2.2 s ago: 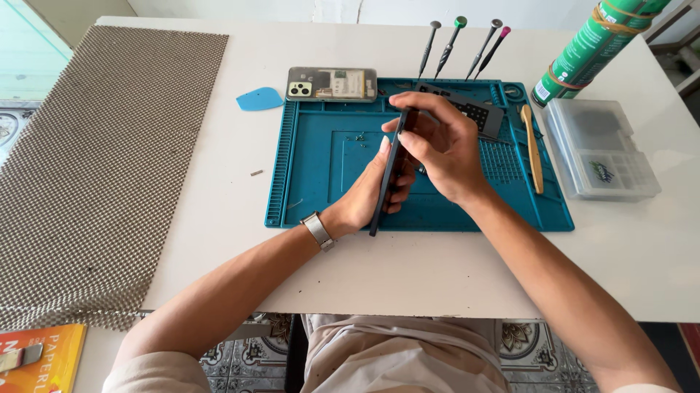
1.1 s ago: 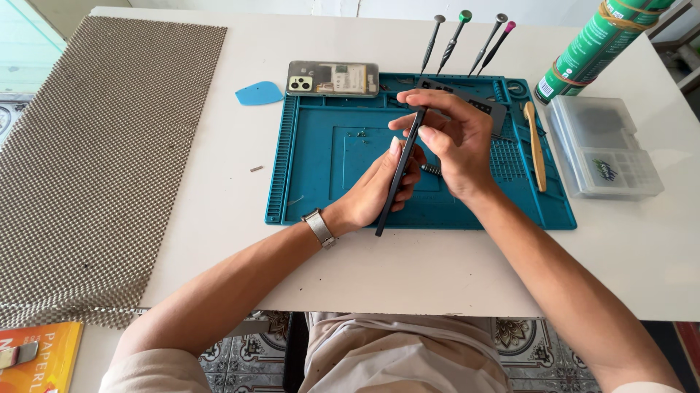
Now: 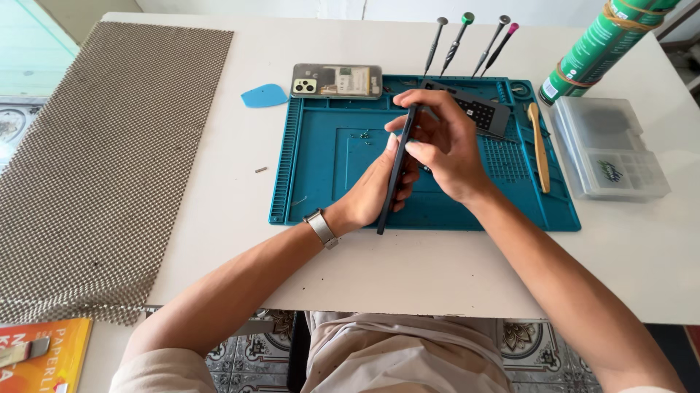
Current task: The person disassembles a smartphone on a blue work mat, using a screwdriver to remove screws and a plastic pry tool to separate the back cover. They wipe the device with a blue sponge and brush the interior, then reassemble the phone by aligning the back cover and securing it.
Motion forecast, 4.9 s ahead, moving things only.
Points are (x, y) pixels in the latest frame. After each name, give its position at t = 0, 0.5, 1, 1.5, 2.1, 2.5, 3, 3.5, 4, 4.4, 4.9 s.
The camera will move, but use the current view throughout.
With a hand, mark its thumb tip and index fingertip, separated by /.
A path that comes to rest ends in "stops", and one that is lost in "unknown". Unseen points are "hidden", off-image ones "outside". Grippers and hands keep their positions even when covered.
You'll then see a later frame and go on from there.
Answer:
black smartphone without back cover: (397, 168) (347, 112) (339, 109) (323, 123) (394, 181) (420, 185) (422, 189) (425, 189) (423, 187) (418, 184) (411, 177)
blue plastic pry card: (265, 96) (265, 96) (239, 87) (238, 100) (454, 150) (459, 155) (463, 146) (468, 144) (466, 144) (457, 143) (448, 165)
left hand: (388, 137)/(404, 174) (291, 88)/(378, 96) (294, 76)/(370, 108) (278, 92)/(352, 109) (379, 150)/(408, 167) (406, 153)/(433, 168) (419, 171)/(432, 181) (421, 173)/(432, 183) (426, 177)/(440, 168) (421, 165)/(435, 155) (408, 153)/(426, 153)
right hand: (414, 145)/(404, 107) (339, 45)/(333, 28) (256, 99)/(248, 90) (257, 106)/(239, 94) (461, 139)/(457, 144) (464, 154)/(461, 157) (468, 145)/(467, 143) (470, 144)/(472, 141) (463, 147)/(475, 142) (448, 146)/(464, 144) (437, 165)/(452, 164)

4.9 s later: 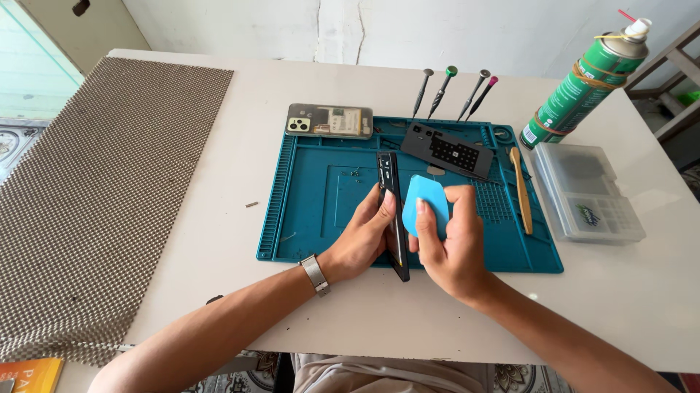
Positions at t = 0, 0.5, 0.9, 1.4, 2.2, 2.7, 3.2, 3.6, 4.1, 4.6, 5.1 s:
black smartphone without back cover: (394, 216) (396, 219) (400, 221) (399, 220) (390, 212) (392, 187) (387, 181) (382, 180) (394, 198) (380, 188) (374, 185)
blue plastic pry card: (425, 207) (428, 189) (436, 176) (429, 166) (414, 192) (425, 192) (428, 204) (424, 208) (418, 219) (406, 226) (397, 236)
left hand: (391, 194)/(408, 193) (392, 198)/(410, 192) (402, 207)/(414, 196) (398, 204)/(414, 200) (381, 186)/(409, 199) (391, 192)/(394, 175) (394, 196)/(388, 170) (387, 192)/(382, 167) (391, 193)/(399, 198) (371, 168)/(389, 201) (365, 167)/(389, 189)
right hand: (416, 206)/(430, 206) (420, 189)/(435, 191) (426, 177)/(447, 179) (422, 165)/(440, 168) (409, 191)/(420, 194) (430, 185)/(420, 190) (430, 191)/(417, 205) (424, 199)/(420, 215) (417, 203)/(403, 221) (392, 227)/(388, 254) (370, 255)/(364, 263)

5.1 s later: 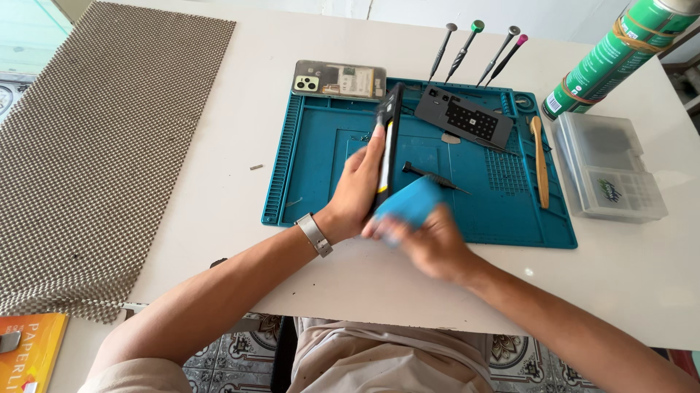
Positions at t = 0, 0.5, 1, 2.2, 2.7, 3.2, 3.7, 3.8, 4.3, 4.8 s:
black smartphone without back cover: (386, 151) (393, 151) (399, 156) (398, 153) (385, 146) (384, 146) (360, 121) (362, 123) (369, 131) (370, 125)
blue plastic pry card: (409, 205) (437, 184) (426, 191) (419, 206) (419, 205) (417, 199) (429, 178) (428, 178) (444, 179) (456, 169)
left hand: (377, 130)/(402, 156) (379, 138)/(395, 170) (389, 138)/(401, 166) (388, 136)/(403, 164) (372, 130)/(388, 159) (372, 129)/(387, 157) (372, 120)/(386, 108) (361, 108)/(395, 112) (355, 104)/(374, 129) (365, 118)/(363, 111)
right hand: (380, 224)/(373, 232) (421, 185)/(407, 191) (409, 194)/(397, 207) (394, 211)/(386, 228) (393, 207)/(385, 222) (395, 203)/(387, 219) (415, 175)/(396, 189) (416, 175)/(399, 190) (418, 180)/(407, 182) (433, 166)/(423, 175)

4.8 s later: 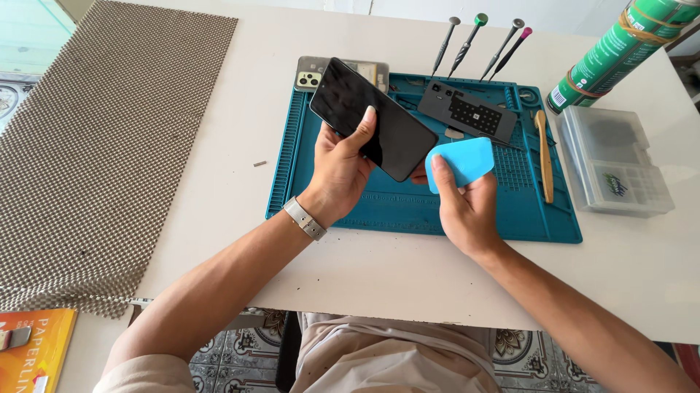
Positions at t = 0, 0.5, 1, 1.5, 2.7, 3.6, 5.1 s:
black smartphone without back cover: (374, 120) (377, 132) (375, 132) (396, 152) (394, 144) (324, 145) (362, 144)
blue plastic pry card: (460, 164) (468, 153) (472, 147) (444, 149) (464, 135) (386, 220) (424, 173)
left hand: (369, 112)/(367, 106) (387, 128)/(385, 126) (394, 134)/(390, 134) (420, 165)/(416, 156) (422, 161)/(417, 153) (287, 103)/(333, 128) (374, 122)/(380, 136)
right hand: (437, 161)/(427, 170) (446, 151)/(438, 154) (450, 147)/(440, 154) (432, 161)/(430, 170) (444, 137)/(443, 152) (392, 226)/(377, 196) (417, 158)/(431, 144)

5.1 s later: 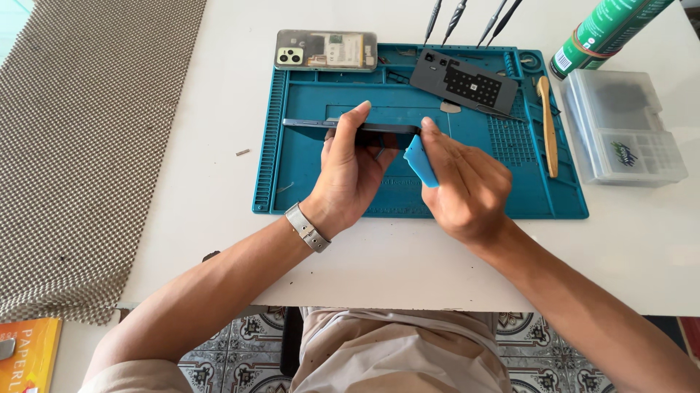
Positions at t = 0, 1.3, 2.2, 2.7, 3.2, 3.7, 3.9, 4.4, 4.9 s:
black smartphone without back cover: (352, 130) (356, 128) (357, 136) (362, 139) (357, 140) (350, 133) (353, 132) (366, 118) (367, 111)
blue plastic pry card: (421, 160) (445, 129) (422, 176) (422, 176) (414, 168) (395, 162) (396, 161) (402, 156) (472, 113)
left hand: (364, 104)/(372, 119) (382, 95)/(374, 117) (358, 100)/(363, 131) (374, 115)/(376, 132) (377, 116)/(371, 128) (379, 114)/(369, 125) (386, 119)/(368, 129) (367, 107)/(362, 112) (375, 113)/(365, 100)
right hand: (413, 144)/(427, 128) (437, 138)/(425, 124) (410, 158)/(426, 161) (421, 151)/(428, 154) (415, 151)/(419, 142) (414, 157)/(403, 141) (420, 157)/(405, 143) (425, 148)/(415, 132) (453, 118)/(452, 112)

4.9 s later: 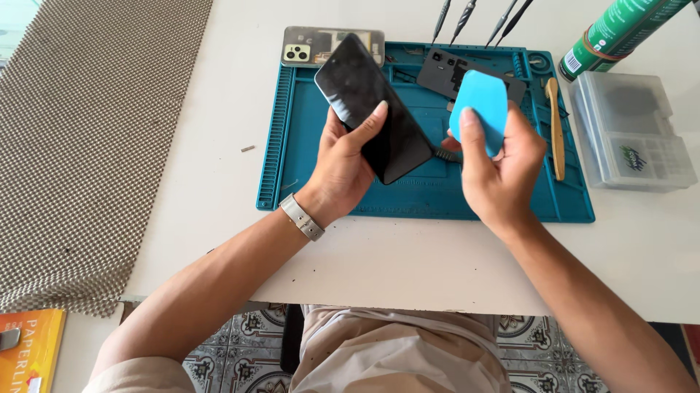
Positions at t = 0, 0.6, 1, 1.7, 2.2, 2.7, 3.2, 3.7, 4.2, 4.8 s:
black smartphone without back cover: (373, 109) (376, 113) (368, 116) (367, 121) (361, 120) (375, 142) (380, 149) (377, 142) (377, 146) (382, 159)
blue plastic pry card: (479, 112) (449, 135) (436, 146) (504, 142) (449, 154) (444, 183) (430, 196) (447, 184) (439, 187) (433, 205)
left hand: (381, 112)/(372, 98) (393, 121)/(377, 98) (396, 122)/(395, 114) (390, 128)/(392, 112) (391, 128)/(385, 112) (403, 158)/(385, 138) (412, 163)/(394, 146) (407, 157)/(390, 138) (413, 162)/(396, 141) (417, 174)/(396, 156)
right hand: (460, 118)/(459, 111) (437, 142)/(432, 141) (433, 146)/(435, 130) (483, 140)/(490, 136) (449, 152)/(450, 135) (443, 176)/(444, 160) (434, 202)/(434, 173) (433, 178)/(443, 161) (434, 177)/(437, 166) (431, 203)/(434, 178)

